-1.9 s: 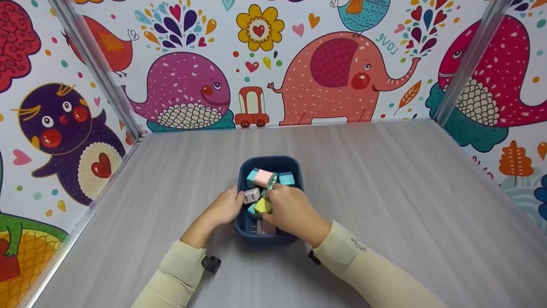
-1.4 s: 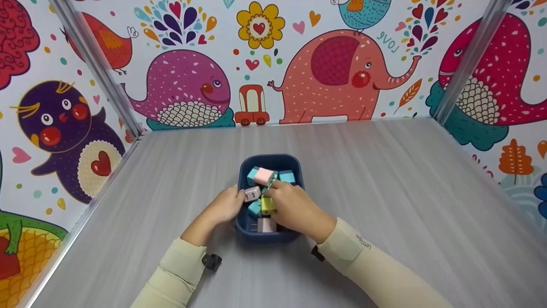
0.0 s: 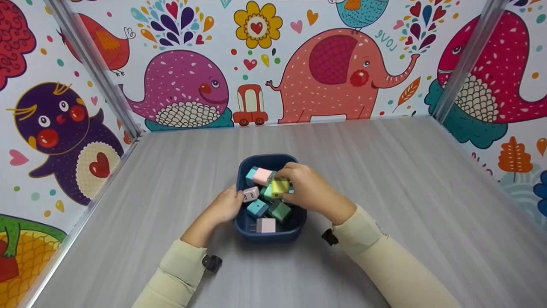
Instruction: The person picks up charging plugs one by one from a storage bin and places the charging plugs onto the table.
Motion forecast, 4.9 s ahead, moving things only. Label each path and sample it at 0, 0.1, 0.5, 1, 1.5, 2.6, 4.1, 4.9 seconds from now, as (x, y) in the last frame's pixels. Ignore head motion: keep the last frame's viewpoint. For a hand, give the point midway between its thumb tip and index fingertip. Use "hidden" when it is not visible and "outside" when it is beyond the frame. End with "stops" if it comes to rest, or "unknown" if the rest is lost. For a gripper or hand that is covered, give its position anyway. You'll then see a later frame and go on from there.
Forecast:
yellow charging plug: (280, 187) (285, 181) (299, 170) (315, 164) (317, 170) (315, 179) (313, 177) (312, 174)
right hand: (277, 192) (280, 188) (294, 175) (312, 167) (315, 172) (313, 180) (316, 190) (315, 187)

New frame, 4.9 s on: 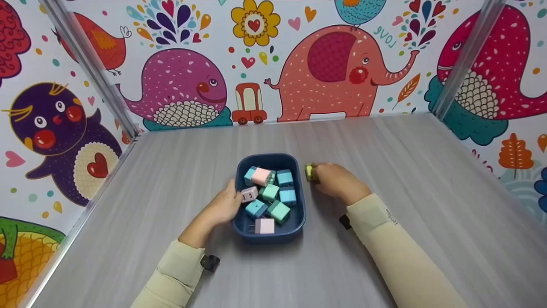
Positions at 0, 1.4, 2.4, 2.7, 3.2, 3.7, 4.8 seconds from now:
right hand: (314, 185) (294, 177) (276, 217) stops

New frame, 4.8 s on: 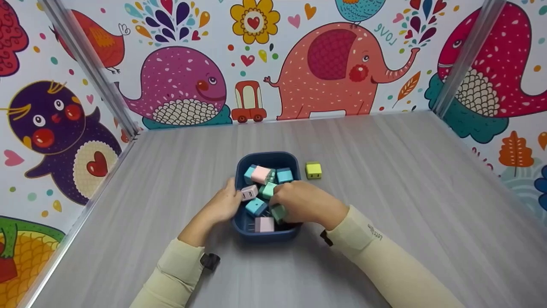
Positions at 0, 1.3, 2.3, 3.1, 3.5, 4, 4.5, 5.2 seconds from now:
mint green charging plug: (279, 212) (318, 163) (332, 164) (328, 168) stops
right hand: (276, 215) (313, 169) (330, 169) stops

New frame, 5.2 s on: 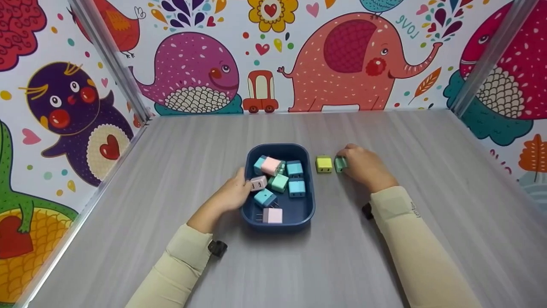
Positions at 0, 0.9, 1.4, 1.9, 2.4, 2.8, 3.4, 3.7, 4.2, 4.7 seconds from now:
right hand: (340, 166) (340, 165) (340, 161) (331, 157) (309, 165) (294, 177) (289, 190) (292, 192) (295, 192) (297, 194)

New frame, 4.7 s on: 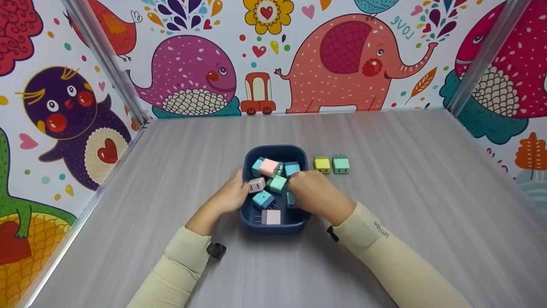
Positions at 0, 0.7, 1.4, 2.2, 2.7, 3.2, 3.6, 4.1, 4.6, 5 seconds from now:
light blue charging plug: (291, 198) (291, 199) (291, 200) (291, 200) (291, 197) (291, 192) (298, 184) (315, 171) (329, 167) (338, 164)
right hand: (296, 195) (294, 200) (293, 200) (291, 201) (291, 199) (289, 196) (296, 189) (311, 177) (325, 172) (334, 168)

